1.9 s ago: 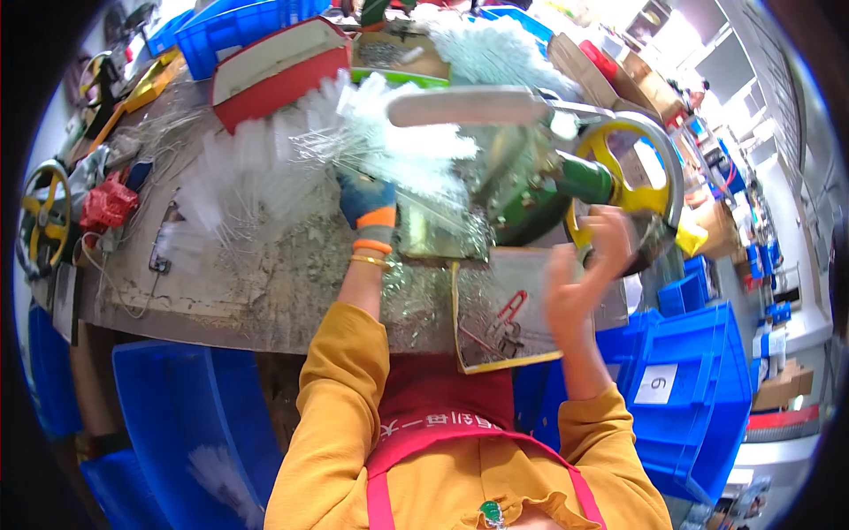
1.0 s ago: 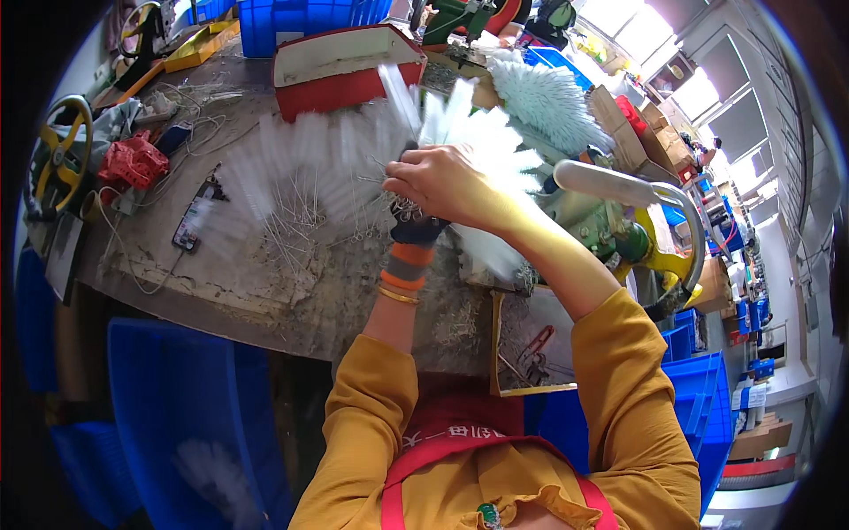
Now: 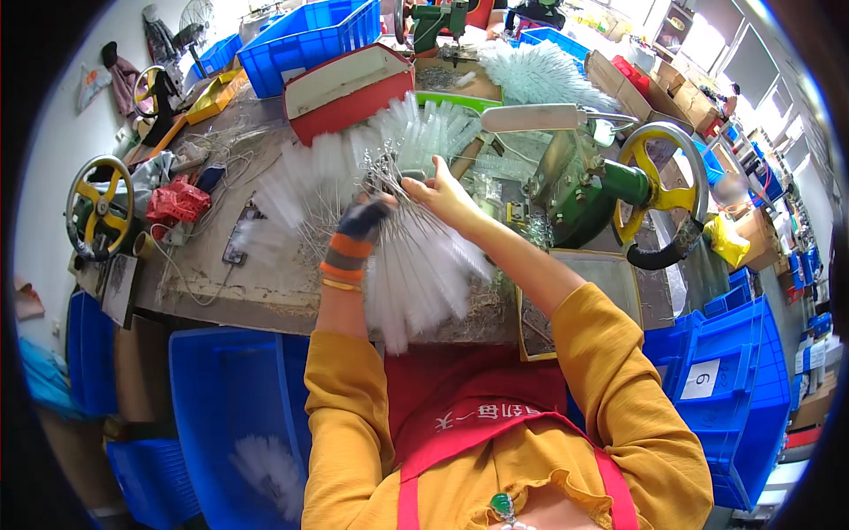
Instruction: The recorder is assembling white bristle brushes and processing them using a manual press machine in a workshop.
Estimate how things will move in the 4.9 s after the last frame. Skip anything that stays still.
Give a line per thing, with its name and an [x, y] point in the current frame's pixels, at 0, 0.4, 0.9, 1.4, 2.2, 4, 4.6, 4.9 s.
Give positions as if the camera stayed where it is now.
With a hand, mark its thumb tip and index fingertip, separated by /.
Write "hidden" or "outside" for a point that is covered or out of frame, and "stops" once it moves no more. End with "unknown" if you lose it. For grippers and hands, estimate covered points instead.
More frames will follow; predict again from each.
bunch of white bristle brushes: [414, 258] [411, 279] [421, 274] [299, 302] [319, 254] [350, 294] [177, 474] [226, 491]
left hand: [380, 179]/[397, 171] [430, 213]/[421, 191] [386, 215]/[390, 202] [200, 335]/[198, 331] [211, 265]/[233, 264] [422, 224]/[401, 211] [190, 361]/[177, 349] [224, 435]/[223, 436]
right hand: [402, 188]/[434, 164] [378, 194]/[378, 140] [375, 184]/[372, 152] [451, 164]/[452, 158] [361, 174]/[353, 163] [385, 204]/[358, 179] [415, 231]/[391, 207] [469, 308]/[456, 294]

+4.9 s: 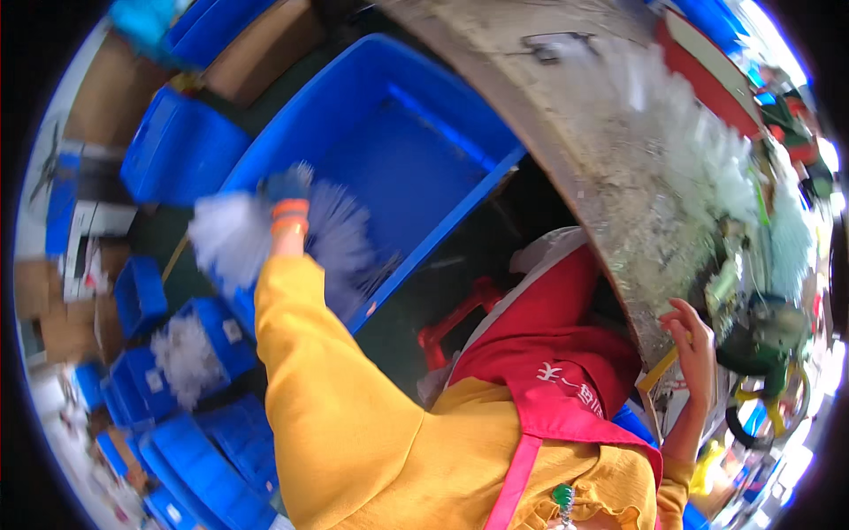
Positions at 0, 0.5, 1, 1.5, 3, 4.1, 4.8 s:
bunch of white bristle brushes: [241, 232] [289, 251] stops
bunch of white bristle brushes: [634, 106] [634, 106] [634, 106] [626, 83] [736, 153] [630, 128] [632, 96]
bunch of white bristle brushes: [703, 159] [703, 159] [703, 159] [703, 159] hidden [690, 138] [779, 164]
left hand: [295, 176]/[291, 176] [346, 177]/[337, 154] [580, 99]/[571, 102] [593, 81]/[594, 90] [673, 176]/[678, 175] [617, 169]/[610, 168] [622, 119]/[608, 112]
right hand: [672, 320]/[672, 300] [668, 212]/[665, 208] [617, 108]/[646, 122] [612, 110]/[614, 127] [721, 205]/[719, 196] [675, 166]/[696, 150] [752, 191]/[749, 189]

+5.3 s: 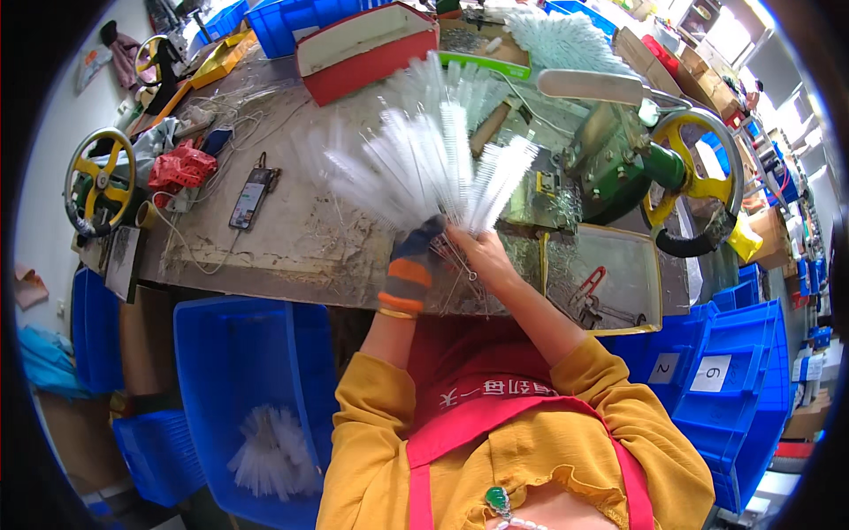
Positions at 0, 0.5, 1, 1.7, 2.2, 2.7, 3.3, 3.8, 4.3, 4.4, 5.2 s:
bunch of white bristle brushes: [391, 179] [398, 195] [354, 200] [343, 217] [360, 188] [406, 164] [410, 141] [481, 148] [437, 181] [417, 196] [456, 170]
bunch of white bristle brushes: [480, 185] [480, 197] [484, 187] [483, 182] [496, 195] hidden hidden hidden hidden hidden hidden
single white bristle brush: hidden hidden hidden hidden [239, 290] [278, 256] [295, 337] [256, 352] [307, 270] [385, 308] hidden
left hand: [440, 223]/[442, 217] [437, 244]/[433, 238] [412, 250]/[412, 239] [379, 224]/[380, 215] [356, 233]/[359, 225] [413, 291]/[429, 283] [363, 298]/[396, 305] [304, 309]/[322, 303] [395, 335]/[415, 334] [418, 335]/[438, 339] [372, 289]/[352, 267]
right hand: [449, 227]/[446, 221] [454, 250]/[453, 228] [462, 241]/[459, 226] [440, 238]/[439, 227] [428, 249]/[422, 236] [421, 246]/[422, 256] [457, 212]/[452, 188] [450, 219]/[451, 209] [430, 269]/[422, 270] [417, 290]/[408, 287] [424, 251]/[423, 252]

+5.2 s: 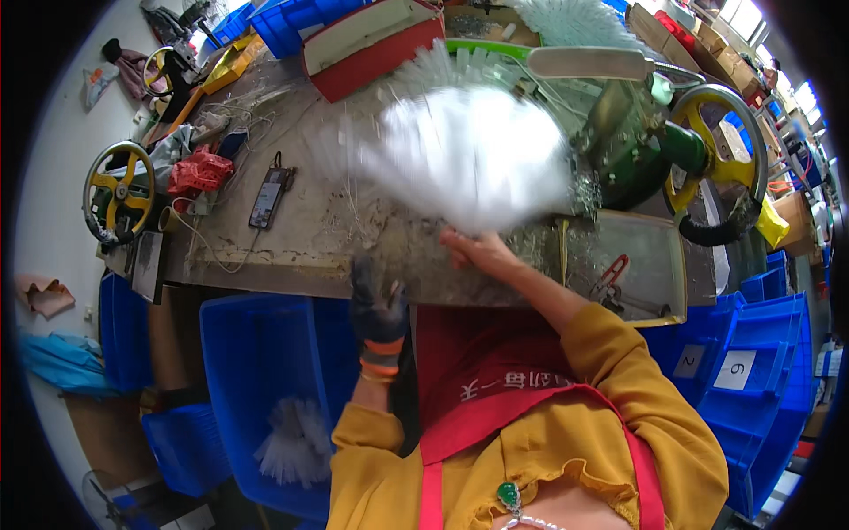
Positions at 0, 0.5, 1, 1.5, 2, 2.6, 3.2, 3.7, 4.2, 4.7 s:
bunch of white bristle brushes: [471, 159] [439, 264] [443, 264] [394, 226] [493, 229] [481, 223] [466, 225] [474, 209] [467, 217] [483, 207]
left hand: [391, 281]/[370, 260] [480, 325]/[494, 309] [433, 215]/[439, 187] [384, 171]/[391, 153] [422, 179]/[436, 165] [439, 172]/[446, 166] [425, 159]/[438, 151] [443, 148]/[453, 145] [441, 149]/[452, 146] [465, 136]/[474, 136]
right hand: [442, 241]/[441, 242] [469, 333]/[450, 372] [410, 189]/[399, 146] [416, 138]/[443, 67] [575, 199]/[559, 204] [468, 231]/[490, 174] [646, 199]/[672, 160] [729, 198]/[734, 199] [739, 141]/[744, 161] [736, 187]/[736, 191]

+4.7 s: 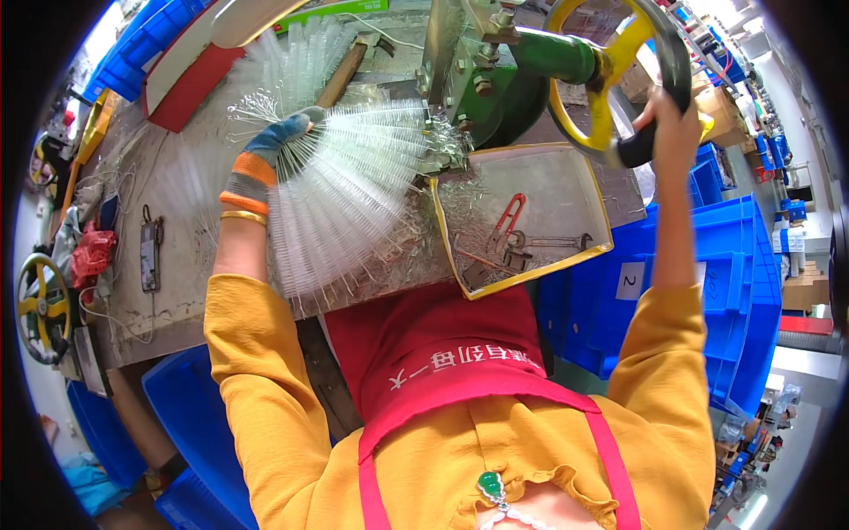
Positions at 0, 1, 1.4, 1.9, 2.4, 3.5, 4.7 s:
bunch of white bristle brushes: [348, 185] [344, 172] [342, 174] [353, 170] [347, 167] [353, 166] [348, 157]
left hand: [306, 117]/[320, 112] [288, 122]/[303, 112] [294, 122]/[307, 113] [304, 112]/[315, 110] [295, 117]/[304, 114] stops
right hand: [654, 94]/[655, 99] [654, 98]/[655, 97] [658, 82]/[656, 86] [665, 77]/[663, 80] [647, 111]/[653, 110] [662, 83]/[661, 88] [669, 58]/[665, 68]

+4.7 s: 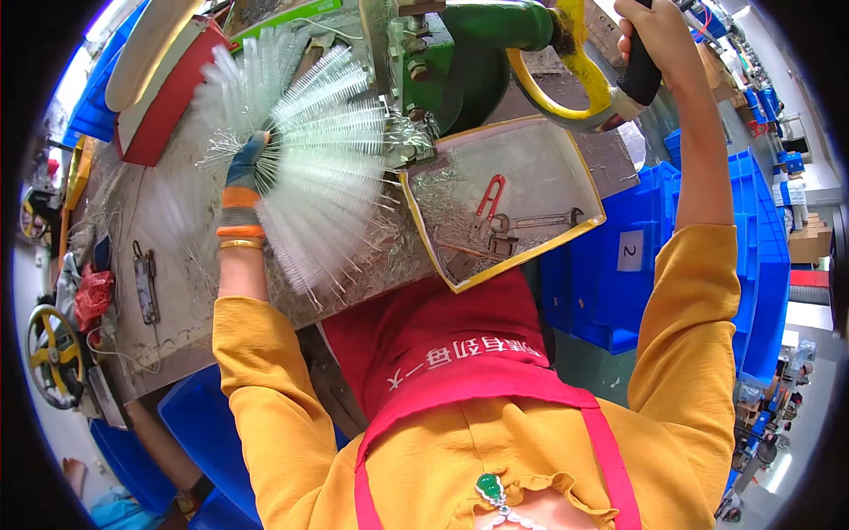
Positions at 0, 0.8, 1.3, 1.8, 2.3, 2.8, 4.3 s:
bunch of white bristle brushes: [316, 166] [315, 160] [327, 172] [322, 168] [317, 162] [321, 145] [316, 158]
left hand: [258, 135]/[266, 130] [258, 127]/[266, 121] [274, 129]/[284, 127] [267, 133]/[273, 131] [259, 124]/[264, 121] [253, 114]/[259, 113] [259, 116]/[268, 115]
right hand: [626, 6]/[624, 18] [624, 26]/[625, 40] [613, 71]/[622, 68] [626, 17]/[626, 33] [613, 70]/[621, 69] [623, 34]/[623, 40] [611, 85]/[619, 83]

